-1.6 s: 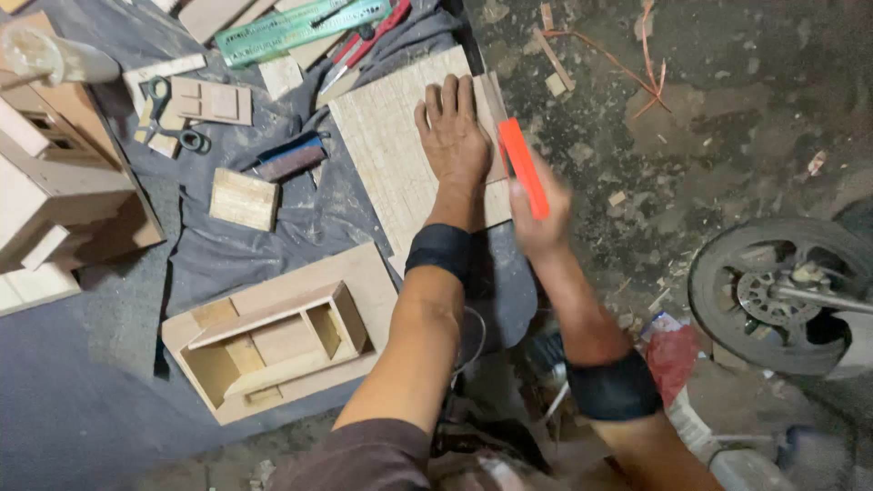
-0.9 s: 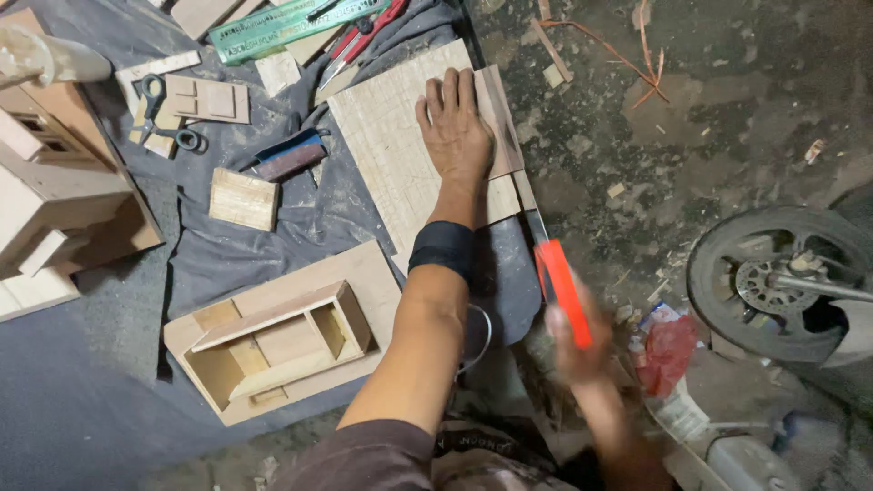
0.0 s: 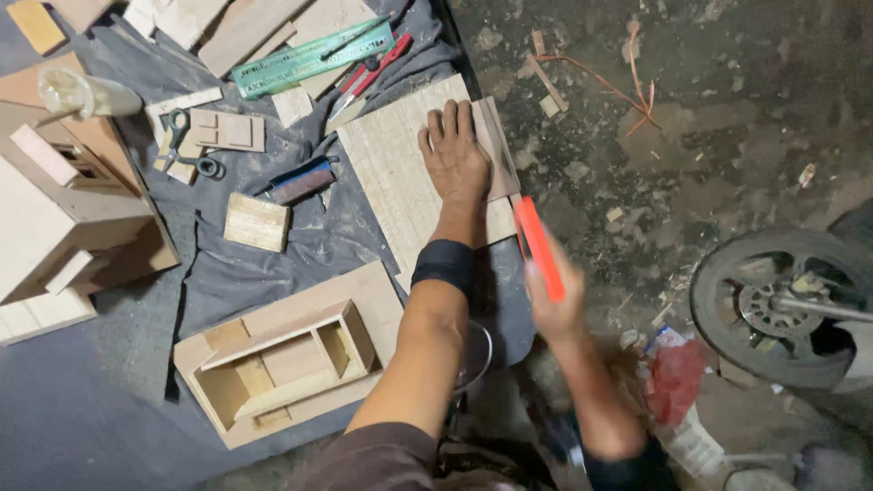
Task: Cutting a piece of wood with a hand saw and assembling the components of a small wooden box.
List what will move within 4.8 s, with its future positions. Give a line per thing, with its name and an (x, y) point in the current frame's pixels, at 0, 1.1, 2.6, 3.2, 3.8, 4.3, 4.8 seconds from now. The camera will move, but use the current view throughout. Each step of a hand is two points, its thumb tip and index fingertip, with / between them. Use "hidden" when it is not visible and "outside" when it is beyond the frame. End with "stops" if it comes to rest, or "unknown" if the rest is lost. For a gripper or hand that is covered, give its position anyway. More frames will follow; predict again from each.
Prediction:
hand saw with orange handle: (518, 191) (546, 243) (522, 184) (501, 134) (540, 218) (543, 235) (501, 133)
right hand: (534, 264)/(542, 227) (571, 322)/(567, 281) (537, 246)/(538, 212) (514, 180)/(515, 158) (564, 290)/(558, 247) (562, 312)/(561, 273) (510, 179)/(509, 153)

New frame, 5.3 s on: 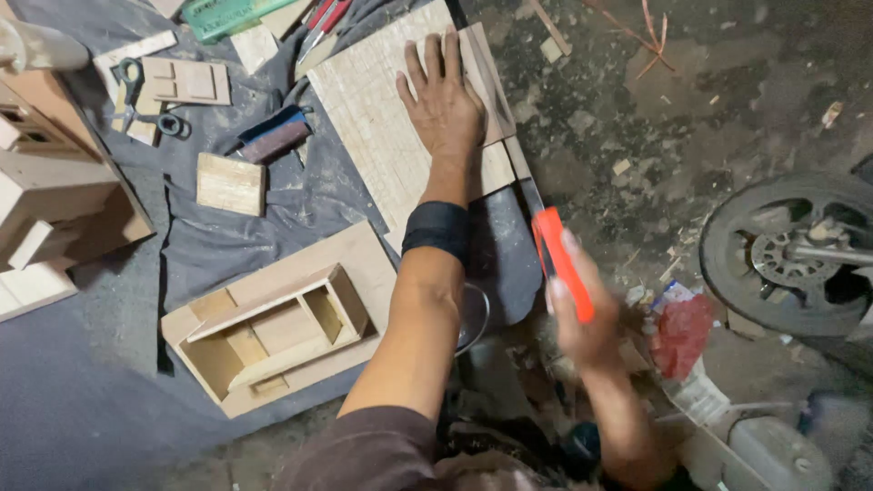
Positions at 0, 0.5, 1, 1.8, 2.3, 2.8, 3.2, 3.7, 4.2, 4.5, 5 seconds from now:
hand saw with orange handle: (536, 199) (530, 184) (544, 193) (511, 112) (525, 132) (532, 137) (516, 93) (513, 100) (523, 119) (523, 110) (532, 116)
right hand: (562, 284)/(569, 239) (551, 264)/(558, 218) (574, 276)/(581, 231) (526, 183)/(536, 135) (539, 208)/(547, 160) (550, 215)/(558, 172) (531, 162)/(539, 118) (528, 169)/(537, 124) (540, 199)/(548, 155) (542, 194)/(548, 153) (558, 186)/(564, 149)

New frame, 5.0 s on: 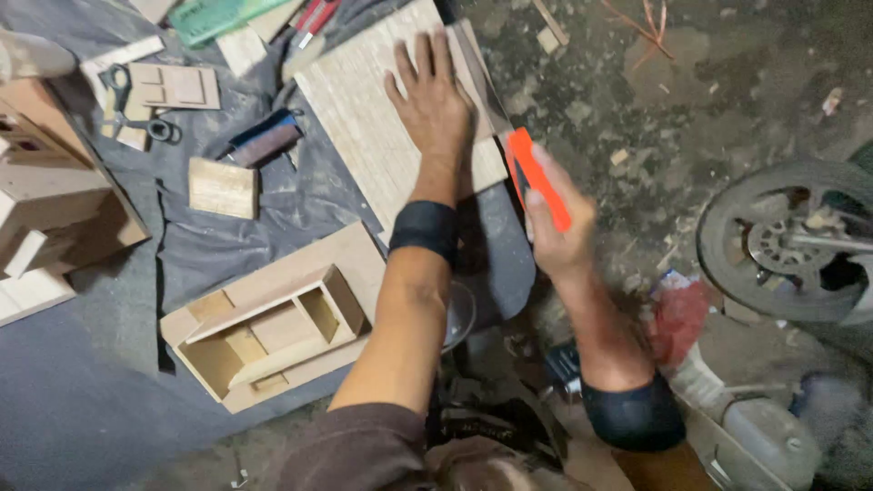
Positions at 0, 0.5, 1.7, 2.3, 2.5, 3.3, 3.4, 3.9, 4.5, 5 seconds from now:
hand saw with orange handle: (513, 130) (514, 168) (503, 117) (530, 188) (529, 170) (503, 136) (506, 138) (537, 199) (537, 203) (542, 192)
small rectangular plywood piece: (476, 82) (469, 85) (471, 76) (473, 75) (474, 71) (465, 76) (466, 73) (466, 69) (471, 66) (475, 56)
left hand: (449, 77)/(435, 28) (449, 77)/(433, 29) (452, 70)/(437, 24) (451, 70)/(438, 23) (454, 68)/(442, 21) (446, 66)/(435, 17) (444, 72)/(429, 22) (448, 61)/(434, 18) (455, 65)/(442, 19) (457, 49)/outside
right hand: (540, 198)/(545, 162) (530, 245)/(540, 202) (519, 186)/(521, 143) (565, 263)/(572, 220) (561, 239)/(562, 198) (525, 204)/(530, 160) (530, 203)/(532, 159) (573, 281)/(576, 233) (569, 288)/(577, 243) (570, 274)/(577, 229)

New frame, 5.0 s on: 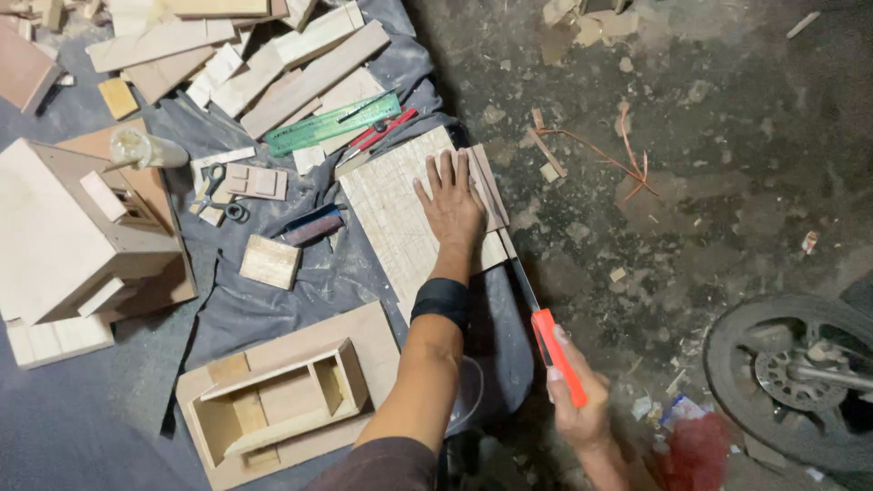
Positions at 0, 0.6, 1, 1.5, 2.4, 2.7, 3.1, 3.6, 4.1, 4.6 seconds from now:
hand saw with orange handle: (529, 292) (503, 229) (529, 297) (523, 292) (532, 289) (507, 234) (504, 227) (501, 223) (518, 259) (521, 265)
right hand: (552, 363)/(557, 325) (522, 283)/(524, 253) (558, 371)/(561, 335) (553, 367)/(558, 329) (565, 371)/(568, 334) (523, 287)/(527, 253) (527, 285)/(529, 255) (515, 273)/(520, 244) (543, 315)/(543, 283) (546, 323)/(549, 289)

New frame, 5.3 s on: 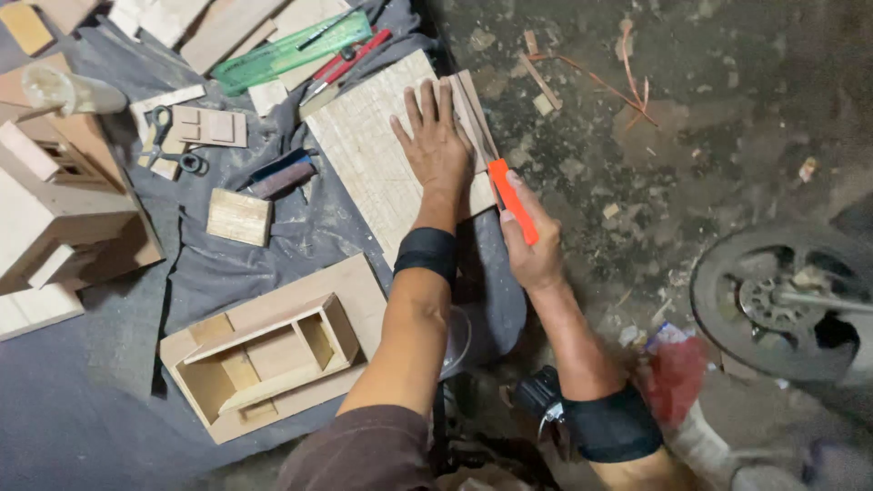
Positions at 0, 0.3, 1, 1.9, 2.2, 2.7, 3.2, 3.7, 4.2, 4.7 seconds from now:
hand saw with orange handle: (494, 155) (524, 247) (492, 166) (517, 225) (521, 224) (522, 221) (541, 245) (550, 243) (547, 248) (529, 231)
right hand: (511, 213)/(516, 179) (554, 322)/(557, 282) (510, 226)/(514, 185) (533, 296)/(541, 259) (545, 298)/(552, 261) (547, 289)/(551, 253) (569, 313)/(570, 274) (581, 316)/(585, 276) (586, 336)/(587, 294) (560, 306)/(564, 270)

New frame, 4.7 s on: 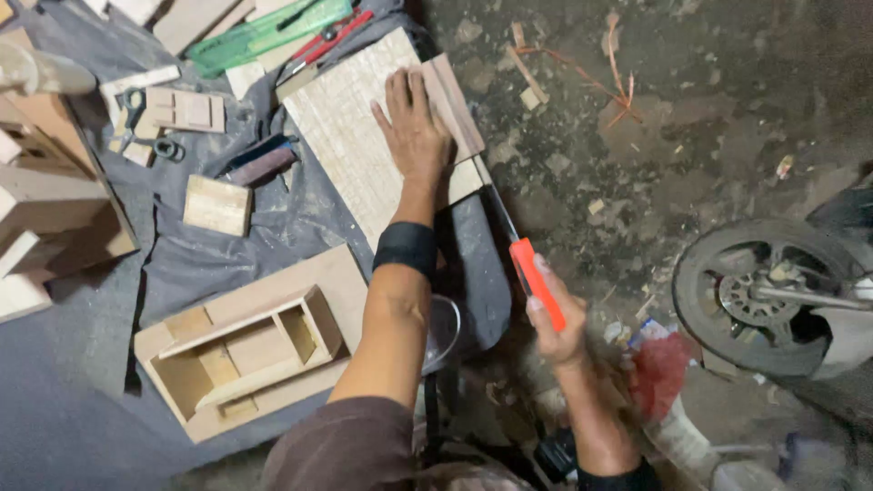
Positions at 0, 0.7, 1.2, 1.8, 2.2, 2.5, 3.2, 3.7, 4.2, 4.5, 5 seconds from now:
hand saw with orange handle: (507, 224) (491, 248) (495, 267) (500, 302) (535, 221) (590, 254) (749, 151) (772, 91) outside outside outside
small rectangular plywood piece: (447, 110) (432, 130) (434, 131) (434, 135) (426, 129) (430, 134) (525, 178) (570, 178) (460, 134) (442, 189) (474, 286)
left hand: (437, 111)/(422, 74) (427, 124)/(406, 88) (425, 124)/(412, 86) (428, 124)/(413, 83) (420, 122)/(400, 85) (454, 136)/(394, 101) (479, 157)/(536, 137) (600, 157)/(525, 114) (437, 122)/(398, 95) (426, 169)/(387, 164) (471, 285)/(430, 289)
right hand: (537, 299)/(542, 263) (520, 323)/(523, 281) (518, 347)/(527, 312) (526, 397)/(534, 363) (564, 334)/(577, 285) (624, 359)/(635, 319) (825, 210)/(816, 174) (860, 147)/(846, 109) (779, 16)/outside outside outside

